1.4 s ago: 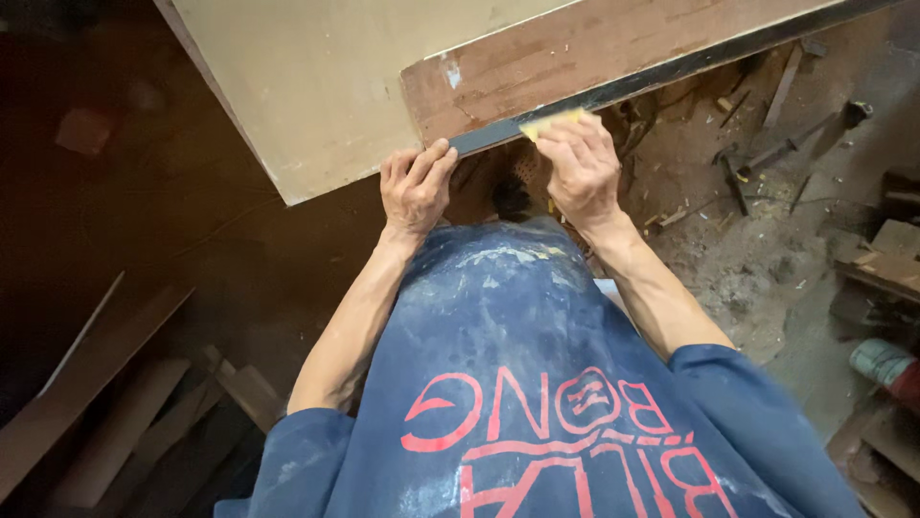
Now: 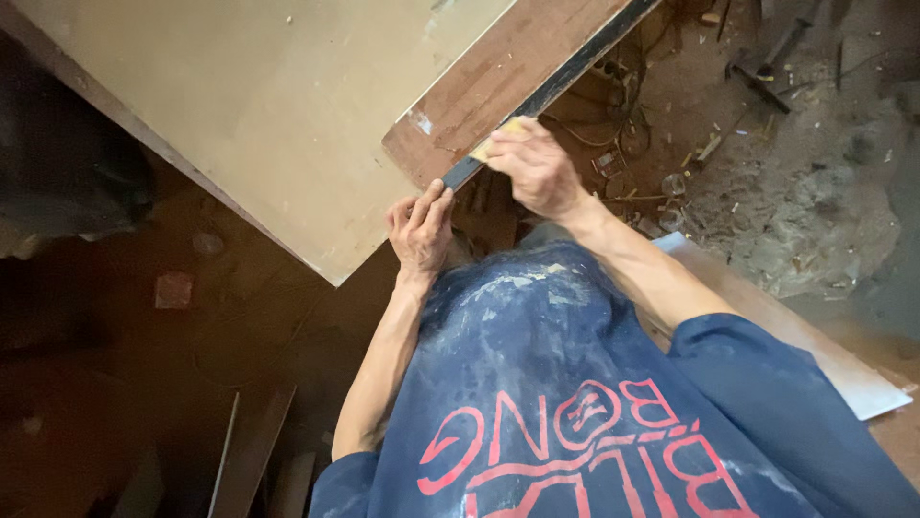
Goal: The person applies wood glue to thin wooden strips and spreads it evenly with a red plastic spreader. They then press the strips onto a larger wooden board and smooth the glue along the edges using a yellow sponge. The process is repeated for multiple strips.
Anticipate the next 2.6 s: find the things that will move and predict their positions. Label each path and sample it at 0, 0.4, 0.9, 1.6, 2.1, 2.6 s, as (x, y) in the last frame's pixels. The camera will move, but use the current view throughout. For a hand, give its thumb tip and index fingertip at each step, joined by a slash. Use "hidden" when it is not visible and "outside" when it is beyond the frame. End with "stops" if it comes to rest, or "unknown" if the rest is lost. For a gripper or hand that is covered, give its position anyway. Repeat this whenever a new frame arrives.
yellow and red sponge-like pad: (499, 138) (559, 78) (503, 141) (510, 132) (497, 135) outside
left hand: (447, 201)/(448, 190) (448, 202)/(448, 191) (442, 204)/(445, 190) (445, 201)/(446, 188) (451, 166)/(439, 154) outside
right hand: (504, 166)/(494, 171) (561, 82)/(554, 86) (494, 161)/(484, 156) (507, 139)/(499, 143) (497, 149)/(493, 150) outside

